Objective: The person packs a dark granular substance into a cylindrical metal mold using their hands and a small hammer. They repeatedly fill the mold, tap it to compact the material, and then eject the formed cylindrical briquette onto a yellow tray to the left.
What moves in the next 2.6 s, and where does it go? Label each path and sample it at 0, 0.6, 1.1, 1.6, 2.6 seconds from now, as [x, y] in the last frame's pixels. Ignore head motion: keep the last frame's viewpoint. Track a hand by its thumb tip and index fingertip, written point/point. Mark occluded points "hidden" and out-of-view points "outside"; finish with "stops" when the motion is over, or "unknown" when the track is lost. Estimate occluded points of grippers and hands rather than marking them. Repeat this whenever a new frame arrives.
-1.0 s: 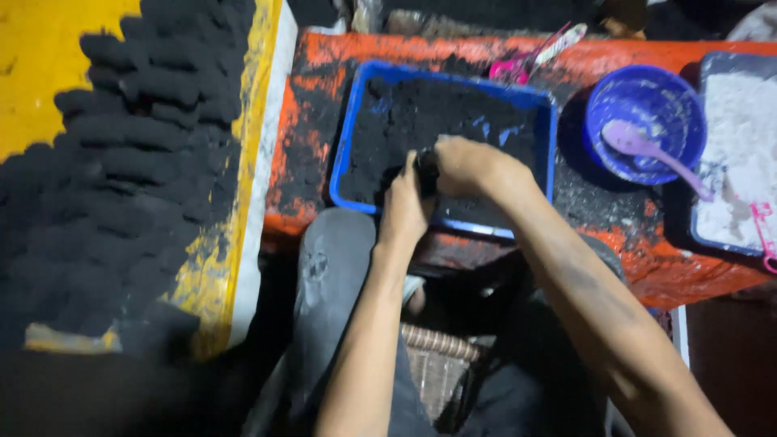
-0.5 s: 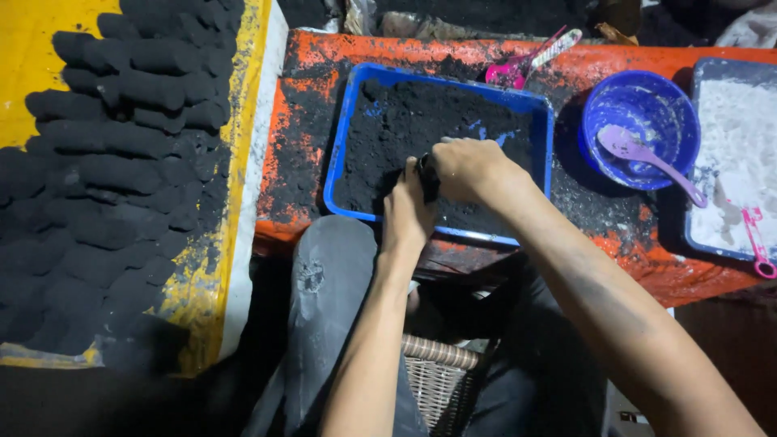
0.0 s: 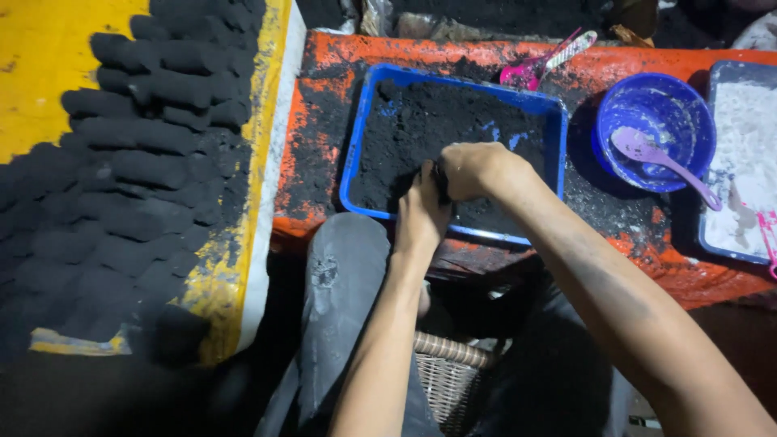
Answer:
right hand: [460, 193]/[454, 184] [472, 194]/[471, 192] [454, 192]/[451, 184] [469, 191]/[462, 184] [535, 195]/[530, 182]

